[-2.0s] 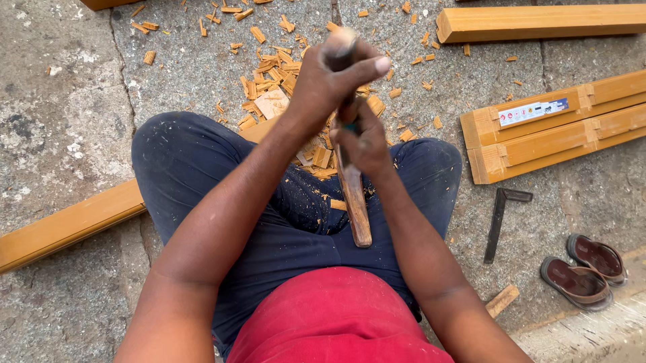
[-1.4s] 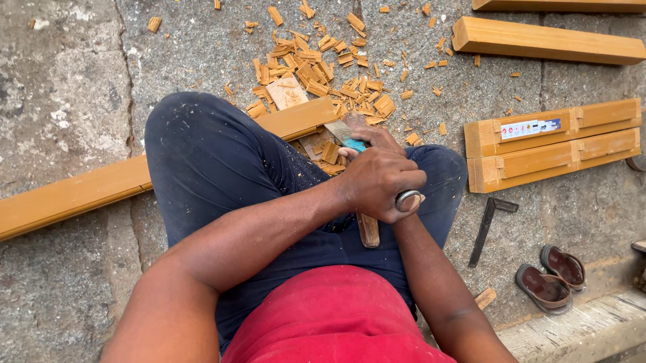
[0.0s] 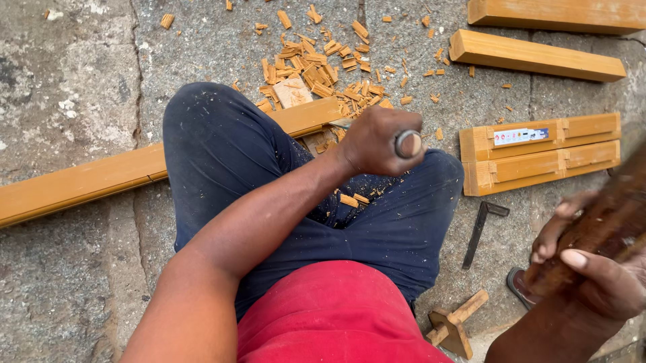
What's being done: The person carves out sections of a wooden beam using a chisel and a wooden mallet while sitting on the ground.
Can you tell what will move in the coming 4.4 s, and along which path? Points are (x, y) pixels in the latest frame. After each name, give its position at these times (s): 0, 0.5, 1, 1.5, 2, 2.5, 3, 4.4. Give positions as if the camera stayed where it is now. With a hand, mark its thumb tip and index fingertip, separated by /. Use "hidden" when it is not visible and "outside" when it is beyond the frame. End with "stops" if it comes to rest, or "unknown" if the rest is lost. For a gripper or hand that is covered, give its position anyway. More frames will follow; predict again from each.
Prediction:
chisel with teal blade and metal-ringed handle: (389, 141) (358, 100) (349, 105) (345, 102) (348, 105) (371, 157) (366, 147) (367, 139)
club-shaped wooden mallet: (601, 224) (531, 148) (456, 124) (424, 120) (411, 133) (435, 164) (442, 164) (452, 155)
left hand: (425, 144)/(408, 142) (388, 111)/(366, 106) (380, 111)/(358, 113) (375, 106)/(361, 109) (383, 108)/(368, 111) (417, 185)/(405, 181) (413, 171)/(406, 161) (418, 165)/(414, 147)
right hand: (560, 240)/(599, 175) (493, 228)/(512, 162) (443, 207)/(445, 157) (429, 204)/(424, 163) (406, 206)/(409, 171) (431, 200)/(430, 192) (449, 195)/(441, 187) (461, 184)/(449, 178)

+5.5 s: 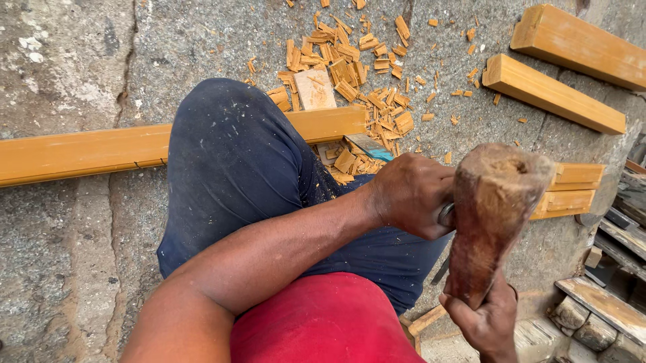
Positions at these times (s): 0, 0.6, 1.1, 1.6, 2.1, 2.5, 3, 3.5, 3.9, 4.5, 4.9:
club-shaped wooden mallet: (487, 224) (505, 199) (459, 204) (462, 199) (461, 197) (461, 198) (588, 282) (609, 352) (540, 230) (500, 207) (452, 215)
left hand: (458, 212)/(458, 193) (460, 194)/(442, 185) (457, 224)/(447, 200) (451, 223)/(447, 205) (458, 217)/(446, 195) (459, 215)/(447, 195) (458, 206)/(443, 194) (471, 204)/(445, 195) (466, 189)/(445, 182) (467, 197)/(452, 191) (461, 202)/(449, 191)
right hand: (449, 295)/(464, 271) (461, 270)/(467, 249) (443, 250)/(442, 242) (450, 234)/(445, 232) (448, 242)/(443, 237) (446, 246)/(443, 239) (538, 296)/(559, 276) (565, 325)/(588, 306) (468, 307)/(483, 282) (455, 265)/(462, 245) (434, 251)/(434, 239)

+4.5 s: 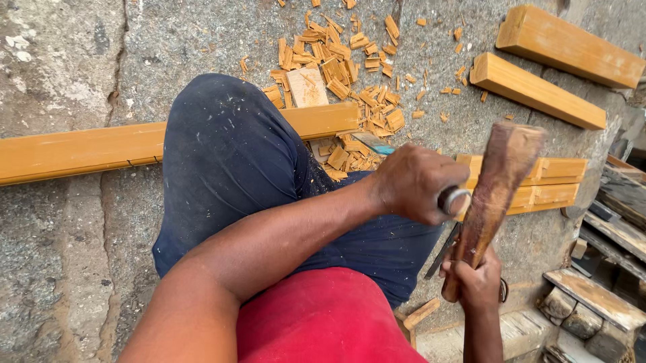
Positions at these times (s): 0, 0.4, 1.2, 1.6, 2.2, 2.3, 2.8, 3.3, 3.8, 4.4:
chisel with teal blade and metal-ringed handle: (404, 164) (399, 166) (398, 161) (387, 162) (383, 147) (362, 132) (375, 146) (390, 162) (408, 180) (403, 152)
club-shaped wooden mallet: (492, 204) (445, 213) (469, 205) (461, 199) (449, 175) (490, 214) (531, 228) (571, 246) (372, 212) (429, 284)
left hand: (461, 193)/(447, 188) (456, 199)/(444, 187) (452, 193)/(445, 179) (439, 188)/(435, 177) (409, 156)/(410, 144) (384, 142)/(373, 135) (344, 136)/(343, 79) (358, 137)/(371, 107) (434, 182)/(418, 180) (417, 165)/(402, 164)
right hand: (449, 261)/(456, 241) (429, 248)/(428, 236) (436, 257)/(440, 237) (438, 275)/(447, 246) (459, 276)/(471, 237) (492, 303)/(513, 259) (469, 310)/(494, 267) (494, 316)/(522, 271) (356, 254)/(354, 232) (535, 284)/(571, 248)

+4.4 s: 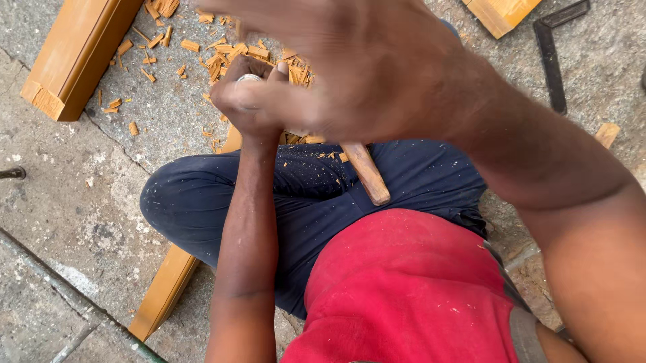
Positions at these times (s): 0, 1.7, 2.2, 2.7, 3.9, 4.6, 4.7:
club-shaped wooden mallet: (355, 153) (355, 153) (355, 153) (355, 153) (278, 91) (268, 90) (267, 40)
left hand: (280, 70)/(271, 84) (275, 66)/(262, 42) (267, 83)/(237, 60) (251, 84)/(252, 67) (262, 74)/(245, 75) (267, 74)/(248, 66) (268, 71)/(259, 80)
right hand: (278, 101)/(260, 34) (190, 119)/(199, 74) unknown

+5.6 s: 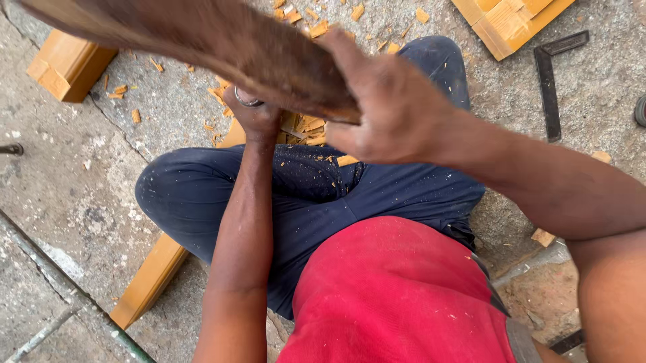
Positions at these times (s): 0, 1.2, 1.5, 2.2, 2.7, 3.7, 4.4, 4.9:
chisel with teal blade and metal-ringed handle: (249, 99) (252, 107) (253, 88) (243, 97) (242, 97) (247, 86) (256, 76) (255, 81)
club-shaped wooden mallet: (227, 45) (276, 89) (264, 58) (251, 83) (256, 86) (268, 79) (276, 80) (271, 78)
left hand: (278, 80)/(270, 73) (281, 79)/(258, 68) (277, 71)/(272, 75) (270, 67)/(257, 69) (269, 67)/(256, 68) (274, 63)/(261, 57) (274, 55)/(267, 49) (274, 61)/(266, 57)
right hand: (338, 127)/(327, 57) (344, 132)/(336, 81) (335, 128)/(323, 58) (324, 129)/(313, 76) (320, 128)/(311, 77) (332, 131)/(328, 80) (335, 138)/(317, 75) (335, 142)/(319, 82)

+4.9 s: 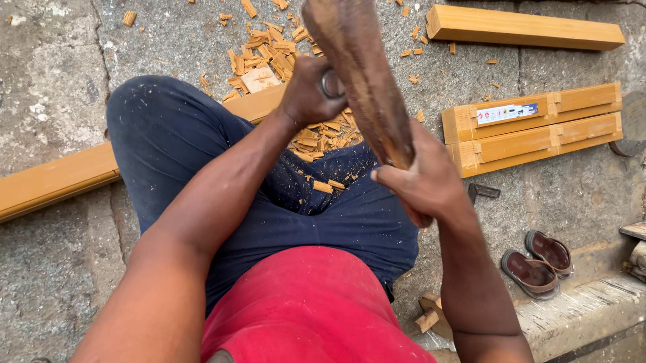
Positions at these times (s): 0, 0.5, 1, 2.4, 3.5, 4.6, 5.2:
chisel with teal blade and metal-ringed handle: (327, 87) (327, 91) (325, 83) (322, 65) hidden hidden hidden
club-shaped wooden mallet: (371, 99) (365, 110) (371, 112) (446, 216) hidden hidden hidden
left hand: (358, 86)/(349, 78) (359, 93)/(351, 76) (354, 91)/(345, 80) (353, 78)/(343, 64) (351, 84)/(348, 59) (355, 83)/(354, 57) (350, 83)/(349, 57)
right hand: (378, 174)/(388, 125) (370, 179)/(381, 132) (371, 178)/(378, 143) (431, 154)/(445, 135) (272, 78)/(297, 56) (287, 64)/(304, 54) (275, 62)/(295, 55)

